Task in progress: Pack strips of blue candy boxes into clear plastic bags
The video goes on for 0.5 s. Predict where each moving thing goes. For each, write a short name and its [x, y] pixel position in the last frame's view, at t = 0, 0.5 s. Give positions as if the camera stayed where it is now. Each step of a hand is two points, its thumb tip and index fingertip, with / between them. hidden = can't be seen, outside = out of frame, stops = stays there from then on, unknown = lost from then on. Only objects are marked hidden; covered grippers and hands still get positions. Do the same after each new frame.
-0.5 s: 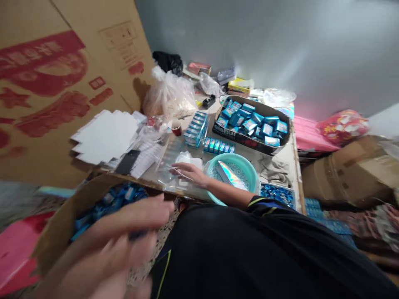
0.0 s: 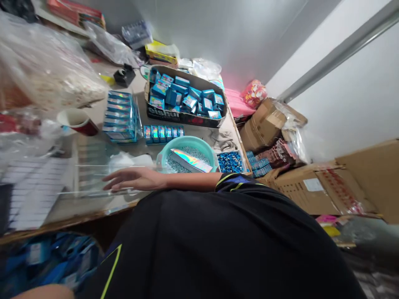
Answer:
clear plastic bag: [100, 181] [125, 170]
right hand: [111, 191]/[99, 184] [127, 175]/[113, 179]

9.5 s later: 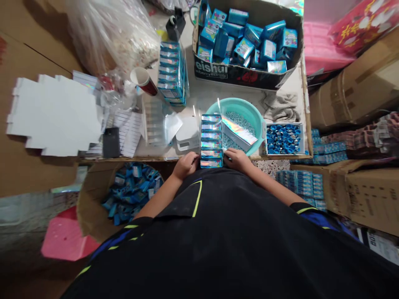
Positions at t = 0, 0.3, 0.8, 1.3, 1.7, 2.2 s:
clear plastic bag: [210, 135] [209, 137] [214, 132] [214, 124] [218, 126] [222, 127]
strip of blue candy boxes: [211, 141] [210, 144] [215, 137] [215, 131] [218, 128] [222, 129]
right hand: [224, 157]/[221, 156] [223, 157]/[219, 151] [228, 148]/[223, 141] [226, 146]/[222, 143] [225, 154]/[220, 153] [223, 135]/[222, 129]

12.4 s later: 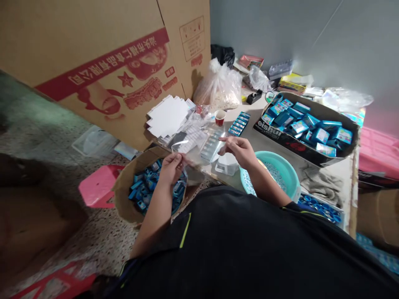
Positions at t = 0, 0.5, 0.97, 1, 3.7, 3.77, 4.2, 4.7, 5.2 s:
clear plastic bag: [203, 148] [180, 176] [156, 200] [155, 201] [173, 169] [172, 166] [171, 165] [171, 163] [172, 160]
left hand: [181, 155]/[183, 156] [152, 179]/[157, 190] [132, 207]/[116, 208] [136, 207]/[121, 206] [155, 172]/[161, 168] [155, 169]/[161, 165] [152, 168]/[156, 162] unknown
right hand: [224, 142]/[217, 144] [191, 163]/[203, 170] [160, 184]/[176, 183] [159, 186]/[175, 184] [244, 135]/[241, 136] [244, 134]/[240, 137] [235, 132]/[232, 134] [244, 131]/[241, 135] [245, 132]/[243, 133]

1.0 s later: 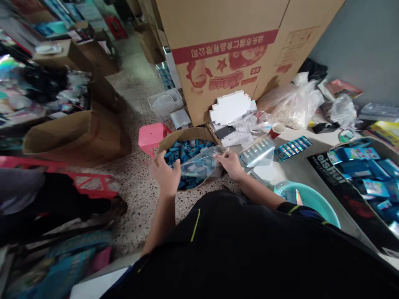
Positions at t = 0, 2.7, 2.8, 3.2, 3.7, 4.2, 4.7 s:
clear plastic bag: [198, 165] [223, 149] [224, 146] [222, 145] [224, 143] [226, 142] [230, 142]
left hand: [186, 161]/[177, 154] [213, 143]/[218, 143] [214, 141]/[220, 140] [210, 139]/[215, 136] unknown
right hand: [211, 155]/[221, 162] [298, 156]/[294, 156] [297, 155]/[291, 156] [286, 148]/[281, 149] [298, 153]/[292, 154] [297, 154]/[295, 154] [304, 163]/[299, 159]

